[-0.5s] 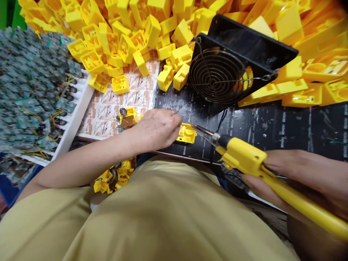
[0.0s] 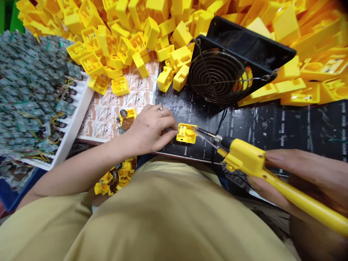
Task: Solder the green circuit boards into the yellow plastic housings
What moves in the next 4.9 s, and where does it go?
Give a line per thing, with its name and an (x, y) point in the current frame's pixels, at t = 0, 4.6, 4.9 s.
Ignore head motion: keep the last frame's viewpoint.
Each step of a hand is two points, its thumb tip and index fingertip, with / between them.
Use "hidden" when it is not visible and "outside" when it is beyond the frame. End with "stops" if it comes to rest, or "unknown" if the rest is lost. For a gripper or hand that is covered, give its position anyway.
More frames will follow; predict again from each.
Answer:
yellow soldering gun: (247, 158) (253, 114) (225, 127)
left hand: (177, 129)/(174, 131) (161, 134)/(163, 122) (176, 134)/(184, 117)
right hand: (244, 173)/(251, 161) (218, 145)/(209, 143) (200, 159)/(197, 151)

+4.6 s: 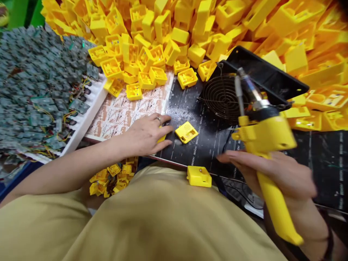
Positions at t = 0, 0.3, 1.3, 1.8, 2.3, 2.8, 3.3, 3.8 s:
yellow soldering gun: (266, 135) (238, 144) (224, 127) (231, 130) (221, 131) (218, 122) (212, 123) (200, 124)
yellow plastic housing: (162, 138) hidden hidden hidden hidden (151, 134) (162, 144) (166, 138)
yellow plastic housing: (186, 132) (189, 129) (176, 142) (176, 144) (181, 143) stops
yellow plastic housing: (199, 176) (199, 176) (198, 146) (202, 144) (200, 150) (205, 144) (198, 143) hidden
left hand: (171, 142)/(173, 129) (185, 143)/(195, 127) (170, 143)/(188, 126) (179, 156)/(164, 133) (181, 156)/(178, 129) (145, 140)/(155, 114) (173, 156)/(163, 126) (169, 149)/(181, 123)
right hand: (228, 159)/(220, 156) (209, 171)/(209, 164) (199, 161)/(204, 142) (201, 163)/(208, 146) (201, 159)/(205, 144) (199, 153)/(199, 138) (198, 153)/(196, 139) (185, 156)/(186, 138)

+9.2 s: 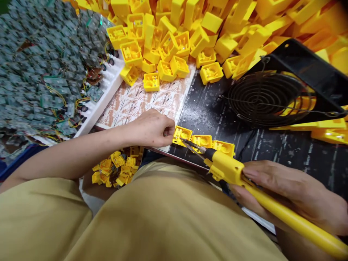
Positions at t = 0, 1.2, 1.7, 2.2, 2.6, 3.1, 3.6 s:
yellow soldering gun: (226, 167) hidden (224, 157) (226, 158) (227, 159) (223, 168) (236, 166)
left hand: (167, 136)/(166, 138) (172, 126)/(173, 127) (173, 127)/(172, 129) (174, 128)/(171, 130) (174, 128)/(171, 130) (172, 137)/(170, 135) (174, 131)/(172, 133)

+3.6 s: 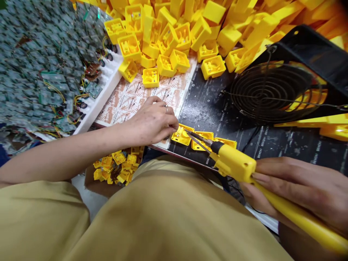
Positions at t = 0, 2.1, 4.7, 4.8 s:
yellow soldering gun: (236, 163) (250, 142) (270, 135) (250, 131)
right hand: (240, 179)/(242, 180) (226, 173)/(227, 143) (228, 164)/(231, 146) (224, 157)/(223, 147)

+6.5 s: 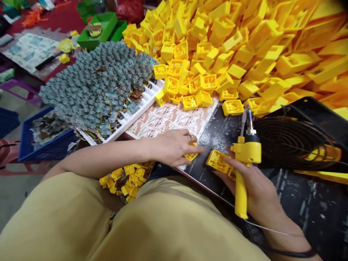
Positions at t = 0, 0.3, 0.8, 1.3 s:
left hand: (192, 162)/(202, 153) (188, 99)/(195, 79) (224, 89)/(222, 65) (154, 68)/(153, 68)

